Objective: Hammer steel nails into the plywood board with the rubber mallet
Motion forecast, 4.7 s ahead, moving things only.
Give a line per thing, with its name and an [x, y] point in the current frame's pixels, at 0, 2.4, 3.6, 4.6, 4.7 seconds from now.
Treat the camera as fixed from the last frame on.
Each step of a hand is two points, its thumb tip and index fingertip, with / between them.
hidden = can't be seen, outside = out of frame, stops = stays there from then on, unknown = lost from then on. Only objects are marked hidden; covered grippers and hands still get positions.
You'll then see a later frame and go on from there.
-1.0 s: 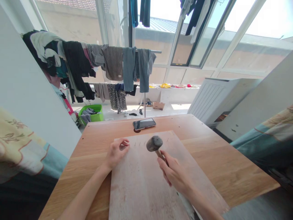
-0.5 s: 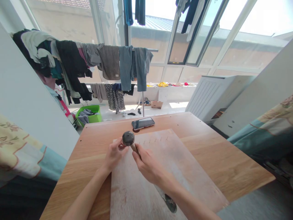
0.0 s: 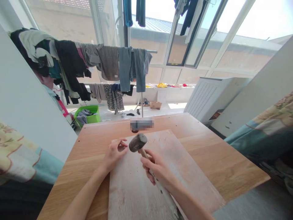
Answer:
black rubber mallet with white handle: [150, 167] [173, 175] stops
steel nail: [128, 147] [136, 147] [131, 147] [134, 144] hidden
left hand: [127, 147]/[128, 142] [131, 191]/[132, 182] [131, 147]/[131, 148] [134, 144]/[135, 146] [137, 143]/[137, 145]
right hand: [140, 158]/[138, 156] [217, 179]/[211, 169] [167, 139]/[167, 139] [163, 140]/[163, 141] [163, 139]/[163, 140]

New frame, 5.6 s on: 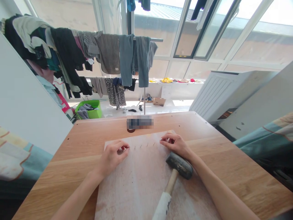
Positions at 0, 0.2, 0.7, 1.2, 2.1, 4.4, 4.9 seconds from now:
pale plywood board: [147, 178] [147, 178] [147, 178] [147, 178] [147, 178] [98, 193] [130, 190]
steel nail: [154, 144] [154, 144] [154, 143] [157, 135] hidden hidden hidden
left hand: [128, 149]/[129, 150] [129, 148]/[131, 150] [134, 148]/[137, 149] [141, 146]/[143, 148] [146, 150]/[146, 155] [18, 219]/[24, 210] unknown
right hand: [161, 142]/[161, 143] [157, 143]/[158, 145] [154, 144]/[155, 145] [154, 137]/[154, 138] [147, 149]/[147, 154] unknown

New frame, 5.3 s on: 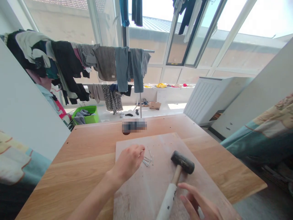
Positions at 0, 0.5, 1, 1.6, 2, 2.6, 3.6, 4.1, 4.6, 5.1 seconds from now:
black rubber mallet with white handle: [174, 183] [178, 185] [181, 178] [180, 166] [185, 160] [181, 155] [182, 156] stops
steel nail: hidden hidden [157, 143] [159, 134] [164, 135] stops
left hand: [143, 152]/[145, 154] [153, 156]/[157, 154] [156, 146]/[159, 144] [158, 135]/[159, 134] [165, 136]/[167, 136] stops

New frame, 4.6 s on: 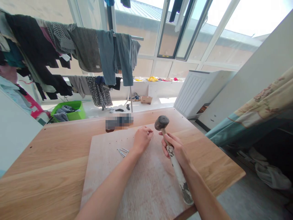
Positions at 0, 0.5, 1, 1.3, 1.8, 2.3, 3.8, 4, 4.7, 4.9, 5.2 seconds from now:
black rubber mallet with white handle: [171, 152] [168, 154] [170, 153] [169, 154] [171, 153] [169, 153] [169, 152] [169, 152] [164, 156] [164, 155] [169, 152]
left hand: [152, 133]/[154, 133] [152, 133]/[155, 134] [152, 133]/[155, 133] [151, 133]/[154, 133] [152, 134]/[154, 134] [133, 148]/[135, 146] [145, 134]/[148, 130] stops
right hand: [164, 134]/[159, 133] [161, 135]/[156, 134] [162, 134]/[157, 133] [161, 134]/[156, 135] [162, 134]/[160, 135] [160, 137]/[160, 139] [161, 135]/[159, 135] [161, 136]/[157, 134] [155, 139]/[151, 138] [155, 140]/[152, 140] [162, 134]/[159, 133]

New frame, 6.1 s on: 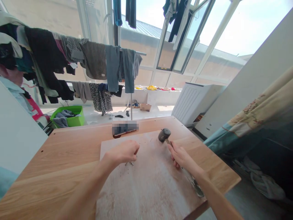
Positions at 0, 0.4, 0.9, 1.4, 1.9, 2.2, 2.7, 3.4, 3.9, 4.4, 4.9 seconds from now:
black rubber mallet with white handle: [177, 158] [177, 158] [177, 159] [174, 157] [170, 155] [169, 157] [168, 159] [173, 171] stops
steel nail: hidden [145, 135] [145, 140] stops
left hand: [132, 157]/[134, 158] [145, 137]/[146, 137] [145, 141]/[147, 141] [145, 142]/[147, 138] [145, 141]/[147, 137] [145, 141]/[148, 137] [145, 142]/[148, 137] [130, 158]/[131, 156] [136, 144]/[139, 146] [138, 144]/[142, 145] [139, 142]/[142, 139]
right hand: [166, 145]/[167, 148] [169, 147]/[167, 150] [169, 152]/[166, 150] unknown

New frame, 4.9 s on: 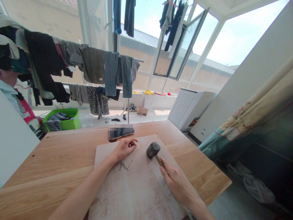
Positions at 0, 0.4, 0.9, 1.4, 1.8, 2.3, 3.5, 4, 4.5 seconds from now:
black rubber mallet with white handle: [167, 174] [157, 164] [154, 166] [162, 176] [161, 176] [162, 176] [162, 176] [154, 165] [148, 167]
steel nail: hidden hidden hidden hidden [130, 156] [132, 146] [130, 146] stops
left hand: [135, 146]/[138, 143] [135, 146]/[139, 141] [135, 147]/[139, 142] [124, 165]/[125, 157] [127, 162]/[131, 157] [127, 150]/[132, 150] [130, 147]/[131, 148] [130, 148]/[132, 143] [129, 148]/[133, 140]
right hand: [161, 166]/[159, 158] [150, 154]/[148, 146] [149, 156]/[147, 147] [157, 170]/[155, 160] [156, 170]/[155, 160] [157, 171]/[155, 161] [157, 170]/[155, 161] [147, 157]/[146, 148] [142, 159]/[140, 150]

